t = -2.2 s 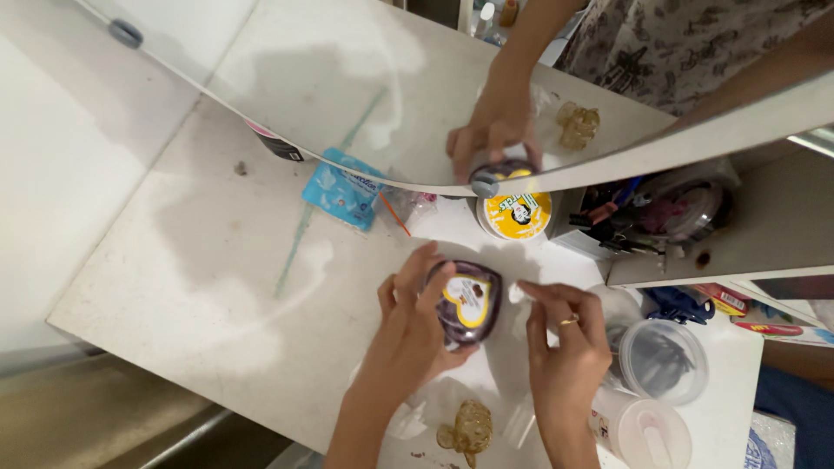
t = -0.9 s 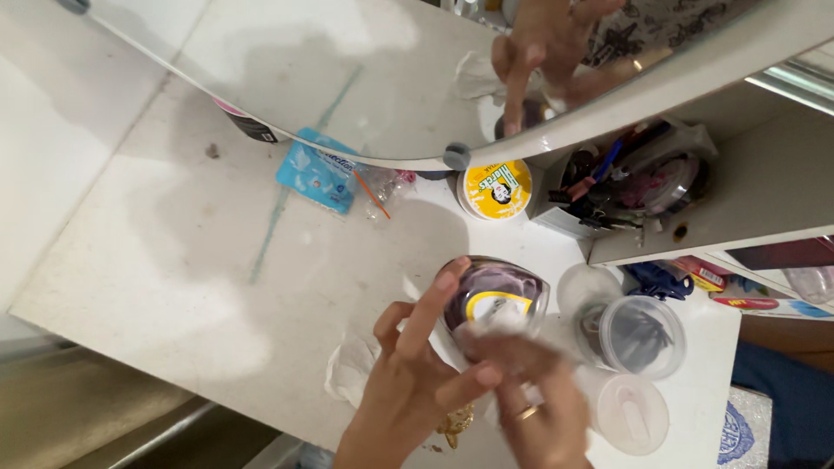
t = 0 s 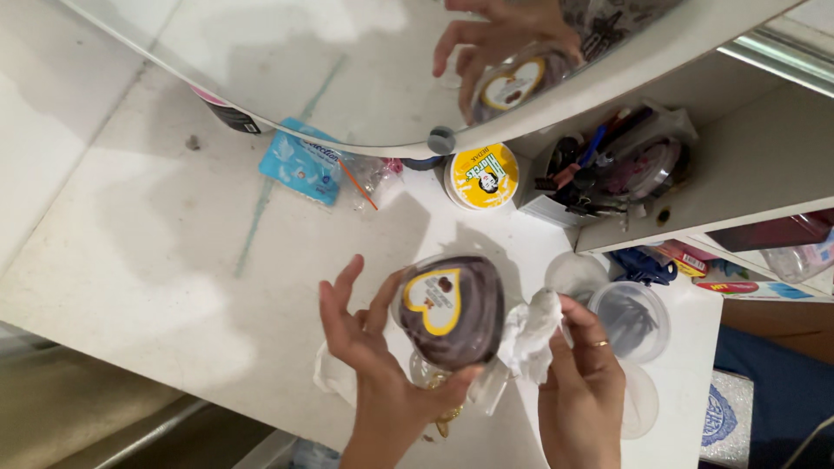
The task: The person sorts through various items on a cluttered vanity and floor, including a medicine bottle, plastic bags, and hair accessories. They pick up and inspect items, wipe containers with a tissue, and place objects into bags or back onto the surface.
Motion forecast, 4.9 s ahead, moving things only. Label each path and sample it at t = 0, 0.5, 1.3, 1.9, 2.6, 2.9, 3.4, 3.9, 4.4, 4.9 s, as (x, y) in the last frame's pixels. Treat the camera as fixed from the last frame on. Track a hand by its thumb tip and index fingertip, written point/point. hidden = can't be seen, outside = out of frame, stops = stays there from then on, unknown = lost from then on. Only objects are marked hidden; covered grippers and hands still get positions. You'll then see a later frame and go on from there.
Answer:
heart-shaped dark container: (450, 313) (433, 301) (433, 291) (424, 305) (429, 305) (430, 303) (429, 294) (437, 298) (448, 304) (461, 328)
white wiping tissue: (532, 335) (520, 325) (413, 330) (414, 274) (439, 266) (483, 291) (411, 320) (442, 303) (516, 308) (491, 272)
left hand: (482, 369)/(327, 287) (460, 346)/(398, 274) (411, 356)/(375, 277) (414, 304)/(399, 304) (438, 321)/(409, 307) (436, 322)/(409, 305) (389, 297)/(404, 262) (413, 309)/(416, 256) (466, 344)/(425, 255) (439, 361)/(441, 282)
right hand: (554, 335)/(556, 302) (546, 322)/(544, 297) (429, 362)/(401, 328) (440, 303)/(404, 277) (465, 274)/(446, 250) (471, 287)/(464, 262) (422, 366)/(397, 336) (456, 335)/(436, 319) (525, 306)/(517, 275) (507, 283)/(485, 264)

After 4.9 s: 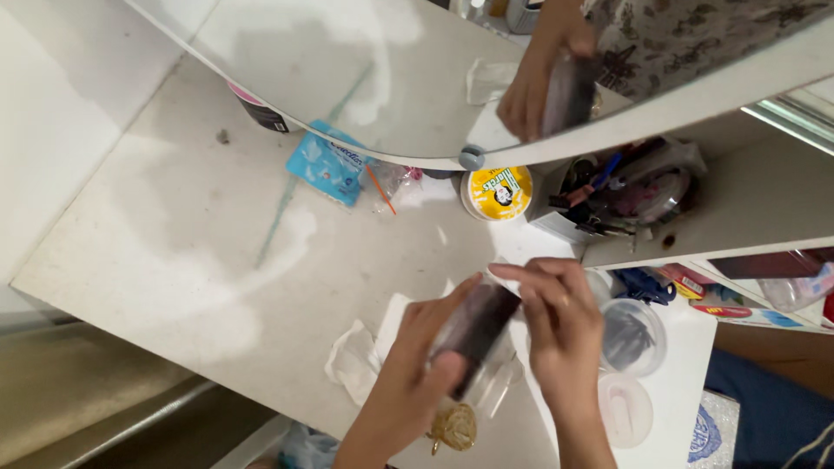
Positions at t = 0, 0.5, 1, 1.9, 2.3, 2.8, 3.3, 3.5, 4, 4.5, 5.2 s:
heart-shaped dark container: (476, 332) (461, 304) (463, 301) (474, 298) (509, 336) (560, 381) (483, 349) (479, 343) (470, 330) stops
white wiping tissue: (511, 280) (478, 301) (529, 389) (542, 342) (699, 419) outside (704, 404) (598, 328) (538, 241) (552, 224) hidden
round powder jar with yellow lid: (499, 191) (499, 191) (499, 191) (499, 191) (499, 191) (499, 191) (499, 191) (499, 191) (494, 196) (436, 233) (423, 256)
left hand: (461, 362)/(463, 287) (418, 315)/(458, 297) (401, 311)/(458, 284) (451, 324)/(459, 270) (547, 384)/(552, 285) (701, 430)/(668, 382) (596, 384)/(566, 354) (518, 288)/(491, 244) (479, 183)/(454, 186) (424, 235)/(397, 239) (407, 255)/(382, 253)
right hand: (525, 291)/(505, 272) (491, 337)/(479, 304) (515, 360)/(516, 350) (544, 353)/(564, 322) (712, 428)/(729, 387) outside (738, 421)/(735, 385) (618, 334)/(625, 309) (545, 254)/(554, 239) (528, 235)/(532, 216) (510, 202)/(510, 194)

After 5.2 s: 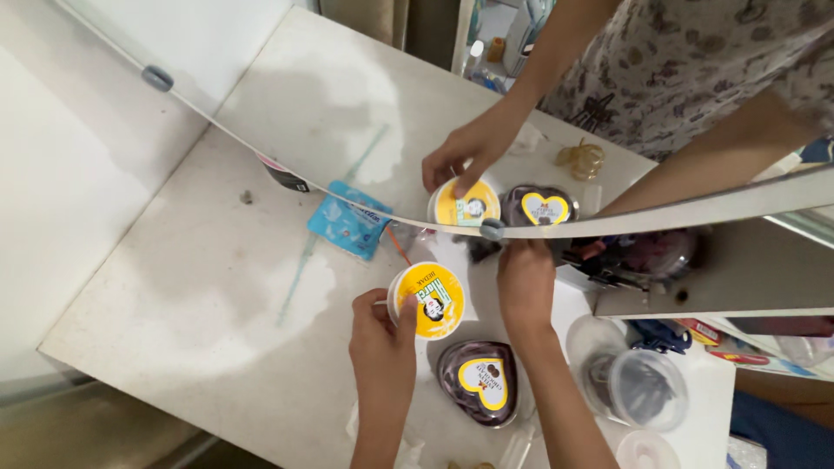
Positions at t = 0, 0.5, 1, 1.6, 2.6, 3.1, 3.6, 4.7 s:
white wiping tissue: hidden hidden (482, 260) (485, 253) (498, 251) (504, 250) (520, 266) (534, 322)
round powder jar with yellow lid: (427, 300) (412, 312) (402, 311) (399, 312) (432, 289) (423, 288) (444, 285) (522, 240)
small clear bag of black hair accessories: (482, 250) (482, 250) (482, 250) (482, 250) (482, 250) (482, 250) (482, 250) (461, 316)
left hand: (413, 300)/(389, 298) (388, 302)/(376, 301) (375, 304)/(366, 304) (370, 305)/(366, 307) (412, 295)/(394, 296) (406, 293)/(382, 295) (425, 291)/(401, 292) (451, 321)/(444, 302)
right hand: (508, 248)/(507, 241) (520, 232)/(520, 231) (497, 277)/(492, 264) (491, 263)/(490, 258) (529, 237)/(528, 222) (511, 267)/(509, 259) (523, 286)/(510, 275) (542, 328)/(540, 321)

